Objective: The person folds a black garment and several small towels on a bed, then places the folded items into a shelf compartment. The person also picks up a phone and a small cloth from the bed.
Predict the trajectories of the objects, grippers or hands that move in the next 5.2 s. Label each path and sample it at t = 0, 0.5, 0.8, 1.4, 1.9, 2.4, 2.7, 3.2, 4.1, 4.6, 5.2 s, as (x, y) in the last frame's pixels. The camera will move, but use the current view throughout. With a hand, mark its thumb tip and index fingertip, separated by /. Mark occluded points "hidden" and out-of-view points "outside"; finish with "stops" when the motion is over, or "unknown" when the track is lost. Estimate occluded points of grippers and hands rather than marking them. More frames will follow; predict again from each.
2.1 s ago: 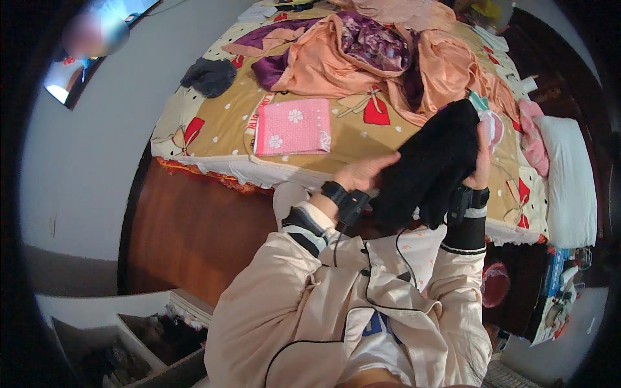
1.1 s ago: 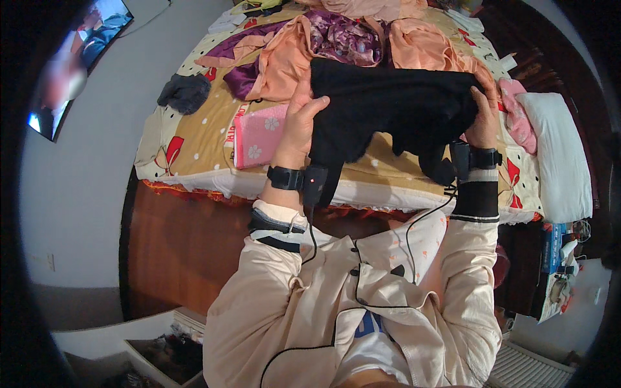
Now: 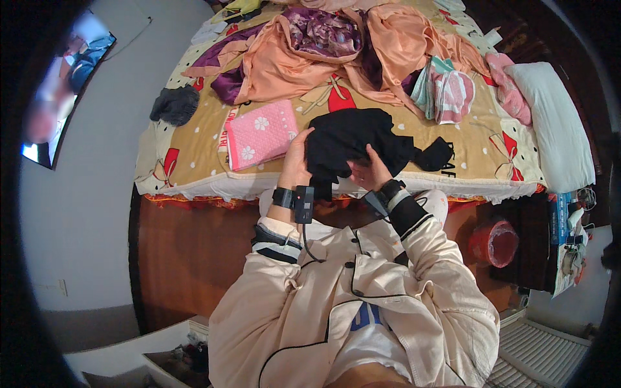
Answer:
black long-sleeved top: (354, 141) (376, 134) (355, 181) (356, 149) (367, 120) (344, 124) (365, 113) (384, 108) (393, 126) (357, 143) (353, 141)
left hand: (314, 128)/(325, 126) (324, 129)/(322, 127) (347, 139)/(362, 129) (318, 110)/(320, 102) (289, 108)/(290, 96) (240, 86)/(249, 77) (270, 96)/(271, 90) (266, 85)/(270, 70) (257, 103)/(247, 88) (200, 104)/(206, 85) (241, 96)/(248, 92)
right hand: (367, 146)/(352, 159) (404, 84)/(400, 87) (334, 165)/(331, 161) (380, 139)/(373, 130) (445, 96)/(444, 83) (429, 109)/(423, 99) (465, 76)/(459, 66) (484, 56)/(470, 36) (542, 86)/(543, 59) (512, 79)/(506, 63) (467, 97)/(463, 92)

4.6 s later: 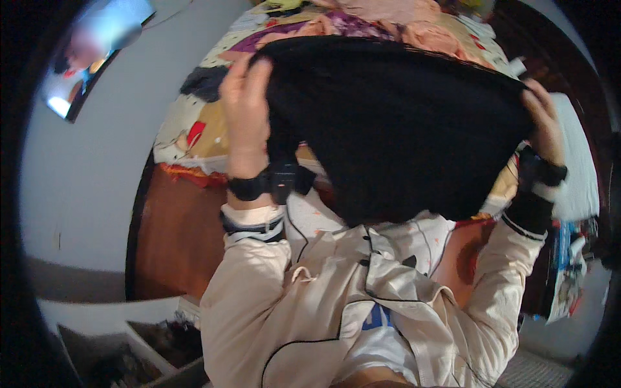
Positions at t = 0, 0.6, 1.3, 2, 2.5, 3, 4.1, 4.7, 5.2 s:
black long-sleeved top: (393, 126) (384, 132) (398, 104) (382, 135) (381, 137) (379, 139) (381, 134) stops
left hand: (264, 63)/(272, 50) (290, 73)/(297, 72) (325, 59)/(324, 48) (350, 143)/(337, 135) (342, 153)/(340, 156) (344, 156)/(343, 155) (348, 154)/(350, 158) (347, 168)/(340, 174) (351, 163)/(346, 167)
right hand: (527, 95)/(523, 82) (487, 110)/(484, 106) (470, 66)/(468, 60) (410, 142)/(422, 139) (406, 153)/(413, 156) (410, 156)/(420, 156) (414, 157)/(416, 163) (409, 164)/(412, 166) (410, 162)/(410, 165)

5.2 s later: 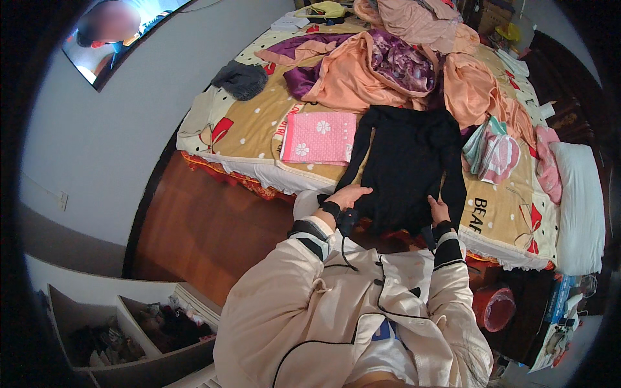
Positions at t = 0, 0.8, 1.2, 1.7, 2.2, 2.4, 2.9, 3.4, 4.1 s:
black long-sleeved top: (405, 163) (403, 173) (401, 181) (401, 183) (407, 166) (409, 159) (410, 183) (408, 204) (405, 198)
left hand: (372, 189)/(366, 191) (372, 195)/(371, 193) (366, 176)/(364, 179) (394, 149)/(391, 136) (381, 123)/(378, 123) (367, 107)/(363, 104) (374, 132)/(375, 130) (360, 158)/(368, 146) (369, 141)/(366, 137)
right hand: (429, 195)/(428, 198) (427, 182)/(434, 187) (430, 159)/(437, 160) (423, 148)/(431, 138) (454, 129)/(452, 128) (472, 127)/(468, 128) (484, 155)/(480, 157) (488, 184)/(487, 185) (484, 198)/(487, 206)

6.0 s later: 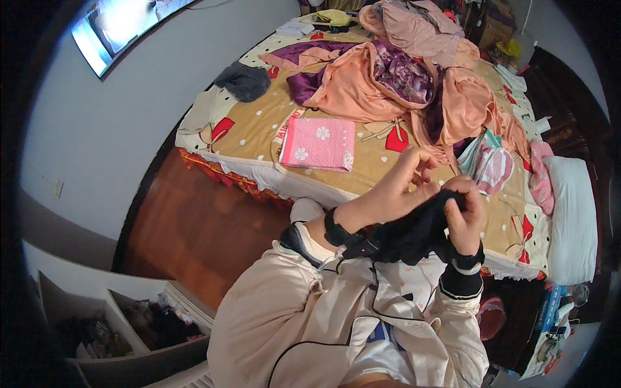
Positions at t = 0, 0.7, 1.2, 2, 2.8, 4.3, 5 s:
black long-sleeved top: (412, 235) (398, 222) (393, 226) (366, 194) (366, 179) (383, 184) (380, 226)
left hand: (436, 187)/(437, 163) (413, 175)/(416, 163) (419, 191)/(420, 170) (379, 141)/(378, 136) (329, 112)/(328, 110) (353, 139)/(345, 131) (394, 199)/(401, 196)
right hand: (445, 200)/(447, 190) (414, 194)/(420, 179) (421, 191)/(423, 188) (379, 224)/(383, 225) (426, 200)/(426, 201) (509, 181)/(506, 176) (441, 179)/(438, 176)

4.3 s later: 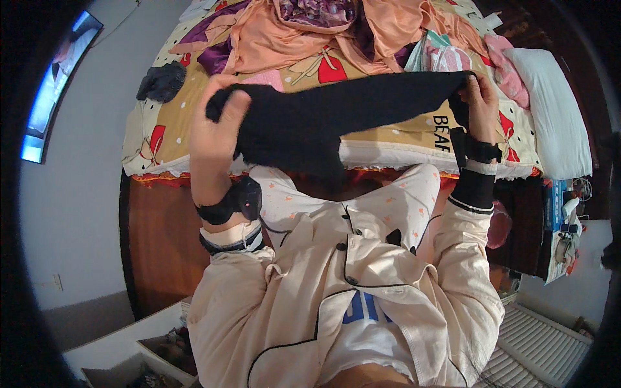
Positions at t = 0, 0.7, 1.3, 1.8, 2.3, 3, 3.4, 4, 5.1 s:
black long-sleeved top: (310, 124) (327, 171) (319, 127) (325, 136) (330, 121) (336, 127) (311, 107) (312, 104) (365, 141)
left hand: (245, 92)/(237, 88) (297, 144)/(318, 134) (261, 76)/(297, 69) (276, 79)/(287, 77) (253, 84)/(300, 75) (285, 94)/(327, 85) (243, 91)/(286, 63) (230, 106)/(264, 75) (348, 137)/(359, 120)
right hand: (469, 77)/(464, 72) (388, 94)/(384, 92) (392, 152)/(383, 153) (373, 141)/(357, 120) (390, 112)/(364, 99) (380, 108)/(352, 106) (375, 144)/(377, 142) (381, 138)/(402, 131) (405, 93)/(392, 93)

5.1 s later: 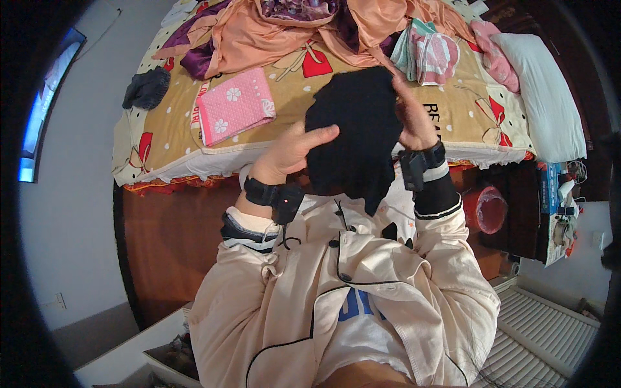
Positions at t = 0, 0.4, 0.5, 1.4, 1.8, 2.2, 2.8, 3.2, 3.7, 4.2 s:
black long-sleeved top: (354, 134) (339, 144) (339, 139) (361, 101) (335, 85) (309, 92) (242, 108) (245, 96) (300, 53) (319, 67)
left hand: (336, 131)/(347, 113) (331, 124)/(341, 106) (329, 128)/(340, 105) (319, 105)/(317, 99) (294, 105)/(316, 100) (267, 96)/(272, 93) (205, 125)/(213, 117) (234, 113)/(237, 108) (268, 76)/(262, 69) (289, 87)/(297, 81)
right hand: (392, 83)/(379, 83) (374, 119)/(366, 96) (363, 127)/(371, 87) (380, 75)/(376, 68) (390, 50)/(373, 43) (360, 67)/(350, 69) (274, 95)/(272, 98) (273, 72)/(266, 74) (370, 40)/(366, 37) (386, 65)/(376, 62)

